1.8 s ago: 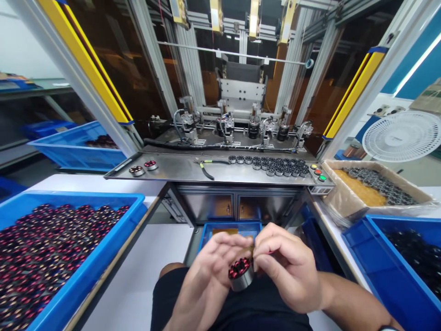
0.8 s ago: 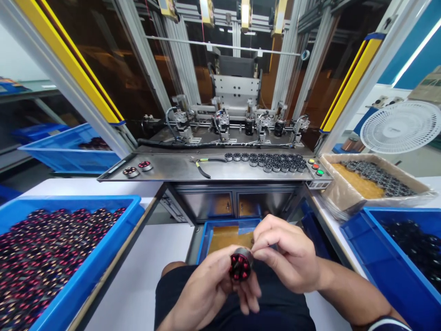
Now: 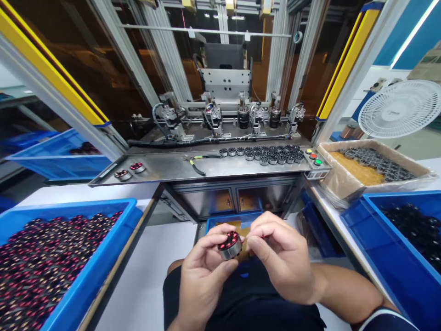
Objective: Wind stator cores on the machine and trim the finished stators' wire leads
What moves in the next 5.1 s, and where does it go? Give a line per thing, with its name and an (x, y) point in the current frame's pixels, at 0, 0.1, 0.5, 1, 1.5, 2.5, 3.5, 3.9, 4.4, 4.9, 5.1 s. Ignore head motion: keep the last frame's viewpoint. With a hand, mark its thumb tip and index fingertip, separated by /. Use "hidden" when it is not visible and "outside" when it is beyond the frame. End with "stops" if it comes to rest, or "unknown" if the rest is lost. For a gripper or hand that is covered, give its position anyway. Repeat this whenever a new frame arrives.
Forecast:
wound stator with red coils: (230, 245) (227, 241) (224, 241) (237, 250) (233, 255) (238, 272) (157, 255) (159, 258) (204, 242) (206, 247) (207, 247)
green and black cutting pliers: (196, 162) (196, 162) (196, 162) (196, 162) (196, 162) (196, 162) (188, 161) (200, 169) (245, 271) (238, 271) (238, 270)
left hand: (236, 258)/(224, 241) (233, 254)/(221, 238) (228, 256)/(218, 238) (227, 267)/(211, 224) (237, 268)/(232, 240) (231, 282)/(240, 264) (150, 260)/(157, 246) (152, 257)/(161, 245) (209, 247)/(201, 229) (212, 254)/(205, 236) (212, 254)/(206, 235)
right hand: (250, 240)/(248, 253) (243, 247)/(245, 260) (235, 255)/(236, 266) (234, 271)/(234, 241) (246, 283)/(242, 256) (245, 273)/(259, 273) (189, 168)/(192, 160) (204, 171)/(203, 171) (253, 286)/(232, 252) (247, 286)/(225, 254) (248, 284)/(225, 255)

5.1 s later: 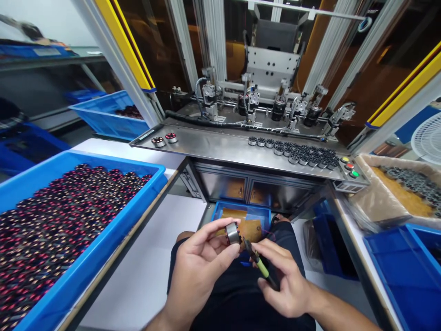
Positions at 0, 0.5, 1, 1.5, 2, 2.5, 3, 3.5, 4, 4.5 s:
wound stator with red coils: (234, 234) (233, 234) (234, 241) (237, 245) (240, 249) (235, 248) (235, 245) (235, 252) (235, 250) (231, 248)
green and black cutting pliers: (262, 267) (264, 265) (266, 269) (268, 264) (269, 267) (286, 259) (291, 292) (281, 290) (276, 282) (294, 264)
left hand: (238, 243)/(233, 222) (236, 245)/(232, 222) (230, 241)/(230, 231) (233, 246)/(234, 236) (238, 253)/(240, 245) (231, 257)/(231, 236) (227, 255)/(232, 238) (229, 265)/(222, 247) (227, 261)/(211, 238) (225, 256)/(232, 242)
right hand: (264, 282)/(250, 248) (267, 283)/(250, 249) (267, 286)/(251, 246) (269, 283)/(253, 245) (267, 283)/(253, 244) (281, 277)/(266, 239) outside/(259, 268) (279, 330)/(251, 268) (277, 315)/(251, 291) (291, 293)/(279, 246)

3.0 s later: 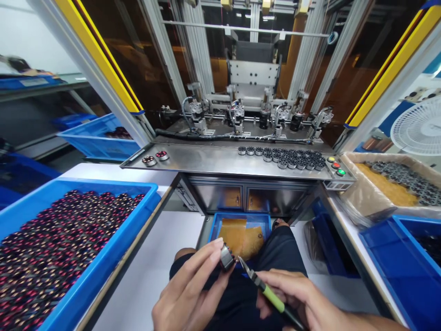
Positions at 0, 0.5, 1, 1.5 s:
green and black cutting pliers: (270, 295) (265, 295) (264, 290) (280, 268)
left hand: (221, 268)/(220, 250) (222, 278)/(212, 260) (220, 274)/(199, 253) (219, 269)/(221, 254)
right hand: outside/(250, 277) outside/(243, 278) (271, 322)/(244, 301) (286, 298)/(271, 252)

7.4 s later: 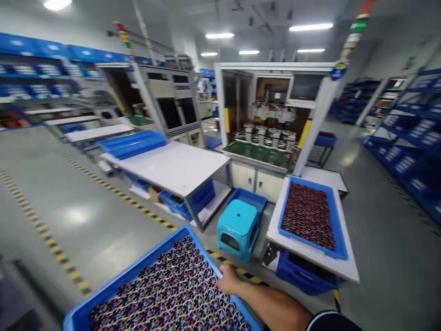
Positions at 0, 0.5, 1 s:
blue tray full of wound stators: (169, 296) (298, 213) (317, 199)
right hand: (214, 279)/(217, 276) (319, 208)/(319, 208) (345, 204)/(346, 208)

